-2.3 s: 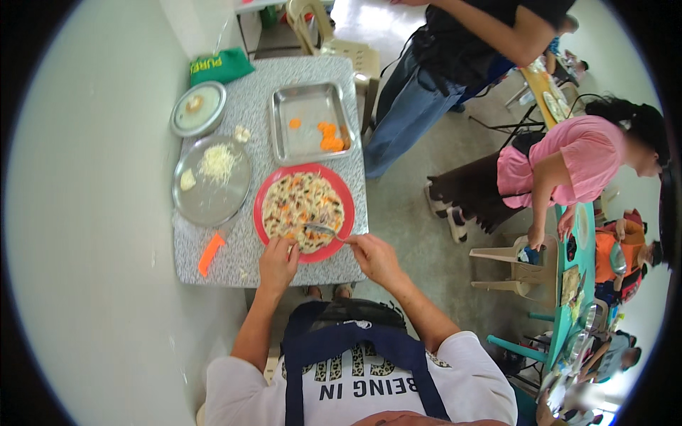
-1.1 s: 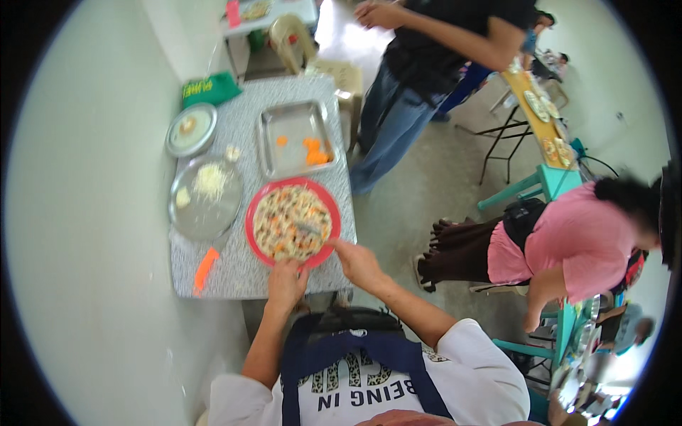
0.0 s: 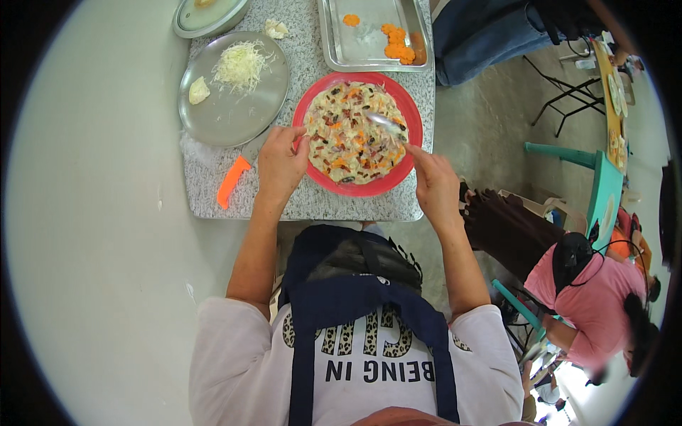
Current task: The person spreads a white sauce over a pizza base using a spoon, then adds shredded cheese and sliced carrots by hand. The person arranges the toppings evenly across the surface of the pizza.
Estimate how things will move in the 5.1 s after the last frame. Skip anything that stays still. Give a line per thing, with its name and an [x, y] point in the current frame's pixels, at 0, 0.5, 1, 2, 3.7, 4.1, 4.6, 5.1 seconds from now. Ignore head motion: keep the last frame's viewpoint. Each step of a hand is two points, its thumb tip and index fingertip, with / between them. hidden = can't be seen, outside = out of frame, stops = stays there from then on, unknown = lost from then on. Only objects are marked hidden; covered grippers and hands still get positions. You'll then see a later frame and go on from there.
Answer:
metal spoon: [390, 128] [410, 101] [403, 97] [393, 99] [404, 113] [380, 114] [267, 141] [224, 121]
left hand: [305, 139]/[302, 132] [299, 125]/[296, 120] [303, 137]/[301, 128] [302, 141]/[299, 131] [367, 171]/[367, 153] [361, 167]/[357, 157] [272, 147]/[279, 148] [221, 135]/[221, 140]
right hand: [421, 160]/[414, 142] [428, 134]/[424, 119] [420, 127]/[415, 110] [420, 131]/[412, 116] [420, 157]/[414, 139] [398, 150]/[392, 131] [309, 178]/[300, 160] [384, 198]/[381, 184]

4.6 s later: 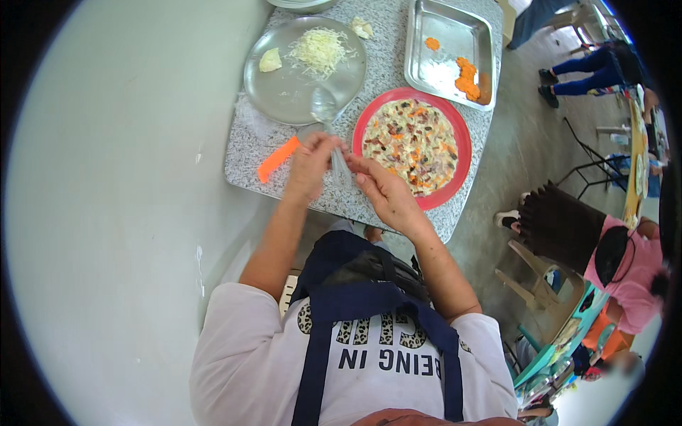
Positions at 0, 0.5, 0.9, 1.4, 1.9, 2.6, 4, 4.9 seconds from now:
metal spoon: [330, 130] [282, 99] stops
wedge of cheese: [271, 61] [271, 61] [271, 61] [271, 61] [271, 61] [264, 62] [259, 71] [261, 71]
left hand: [332, 137]/[337, 140] [276, 112]/[273, 117] [277, 115]/[270, 117] [341, 137]/[327, 142] [342, 108]/[340, 97] [266, 64]/[248, 51] [258, 73]/[256, 68] [262, 65]/[243, 54]
right hand: [364, 177]/[359, 158] [421, 216]/[420, 202] [422, 215]/[423, 202] [415, 214]/[420, 212] [432, 213]/[435, 198] [437, 218]/[440, 207] [416, 196]/[416, 184] [461, 184]/[465, 180]

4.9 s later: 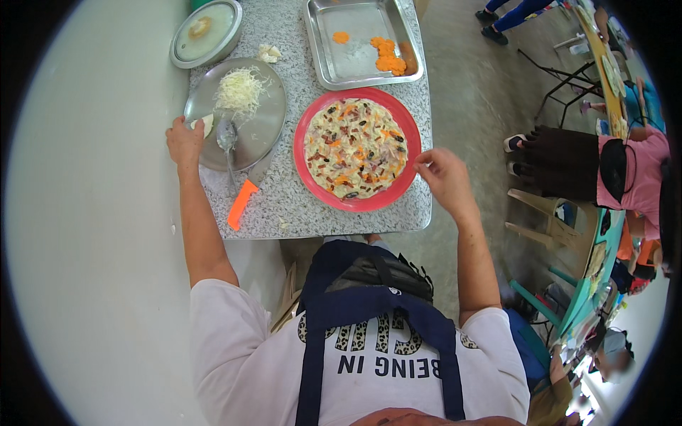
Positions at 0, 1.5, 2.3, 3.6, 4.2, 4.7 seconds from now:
flower-shaped carrot slice: hidden [390, 98] [376, 112] stops
flower-shaped carrot slice: hidden hidden hidden [400, 67] [397, 69] [355, 108]
left hand: [201, 121]/[181, 116] [239, 172]/[235, 167] [254, 180]/[249, 174] [252, 175]/[249, 167] [246, 178]/[244, 171] [258, 174]/[255, 168]
right hand: [418, 165]/[421, 160] [390, 93]/[392, 89] [380, 104]/[380, 105] [398, 60]/[405, 57] [390, 58]/[398, 55] [358, 103]/[362, 101]

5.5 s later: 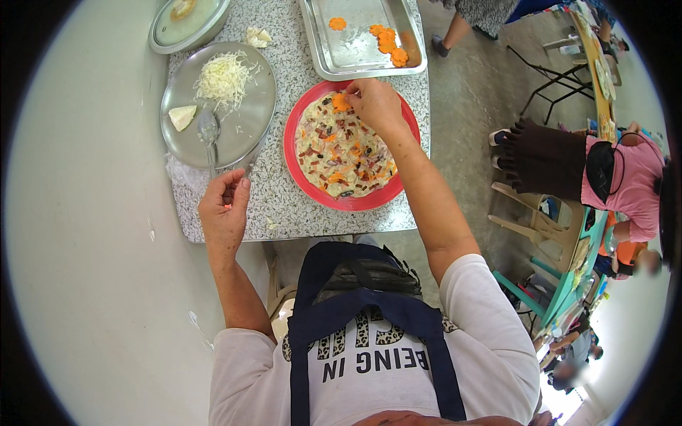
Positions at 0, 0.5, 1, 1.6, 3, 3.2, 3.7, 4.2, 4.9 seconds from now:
flower-shaped carrot slice: [337, 23] [337, 23] [337, 25] hidden [319, 125] stops
left hand: [246, 181]/[241, 172] [265, 121]/[259, 115] [334, 22]/[326, 19] [328, 26]/[321, 23] [316, 120]/[312, 118] [313, 120]/[309, 118] [310, 120]/[305, 115] [314, 112]/[306, 107] [377, 46]/[384, 38]
right hand: [349, 98]/[350, 93] [351, 100]/[351, 94] [438, 179]/[441, 171] [439, 197]/[441, 190] [421, 193]/[421, 184] [422, 196]/[422, 187] [419, 201]/[419, 192] [420, 200]/[420, 191] [438, 208]/[438, 201]

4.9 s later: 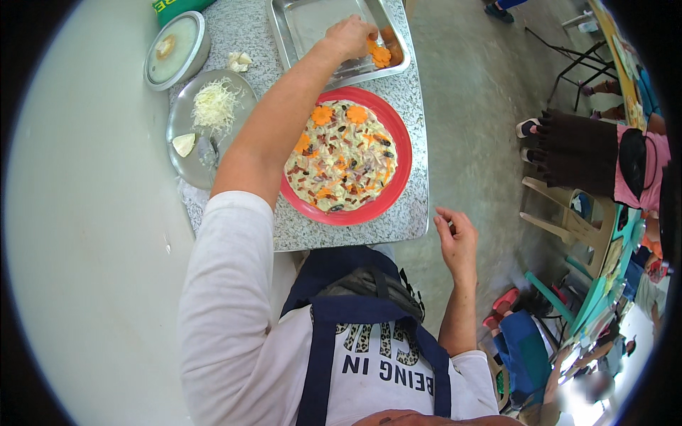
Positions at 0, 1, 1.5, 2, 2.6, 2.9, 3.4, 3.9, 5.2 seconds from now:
flower-shaped carrot slice: [371, 46] [329, 57] [299, 181] stops
left hand: [363, 47]/[370, 37] [324, 60]/[319, 53] [298, 175]/[297, 172] [299, 171]/[296, 168] [297, 170]/[291, 168] [293, 167]/[289, 166] [307, 145]/[307, 134] [305, 145]/[303, 131] [265, 206]/[259, 193]
right hand: [438, 218]/[440, 210] [434, 217]/[435, 207] [401, 216]/[401, 205] [399, 220]/[400, 210] [399, 218]/[399, 208] [404, 175]/[403, 163] [383, 166]/[384, 154] [392, 162]/[393, 151] [373, 40]/[377, 36]

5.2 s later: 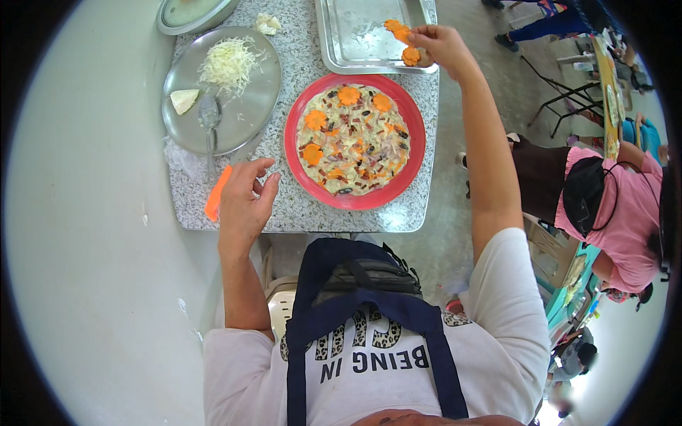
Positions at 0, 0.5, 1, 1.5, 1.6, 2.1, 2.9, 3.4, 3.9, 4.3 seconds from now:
flower-shaped carrot slice: [404, 35] [365, 185] [328, 187] [340, 187] [357, 207] [387, 185] [396, 118] [393, 119] [395, 126] [395, 127]
left hand: [276, 177]/[270, 163] [359, 183]/[355, 179] [323, 184]/[322, 182] [331, 186]/[331, 184] [350, 207]/[349, 205] [357, 207]/[353, 196] [333, 202]/[329, 190] [331, 200]/[327, 188] stops
right hand: [407, 38]/[409, 35] [374, 182]/[371, 181] [425, 46]/[428, 31] [363, 171]/[360, 164] [365, 206]/[364, 199] [393, 187]/[393, 183] [403, 118]/[403, 115] [400, 119]/[401, 116] [405, 127]/[405, 122] [405, 125]/[406, 118]

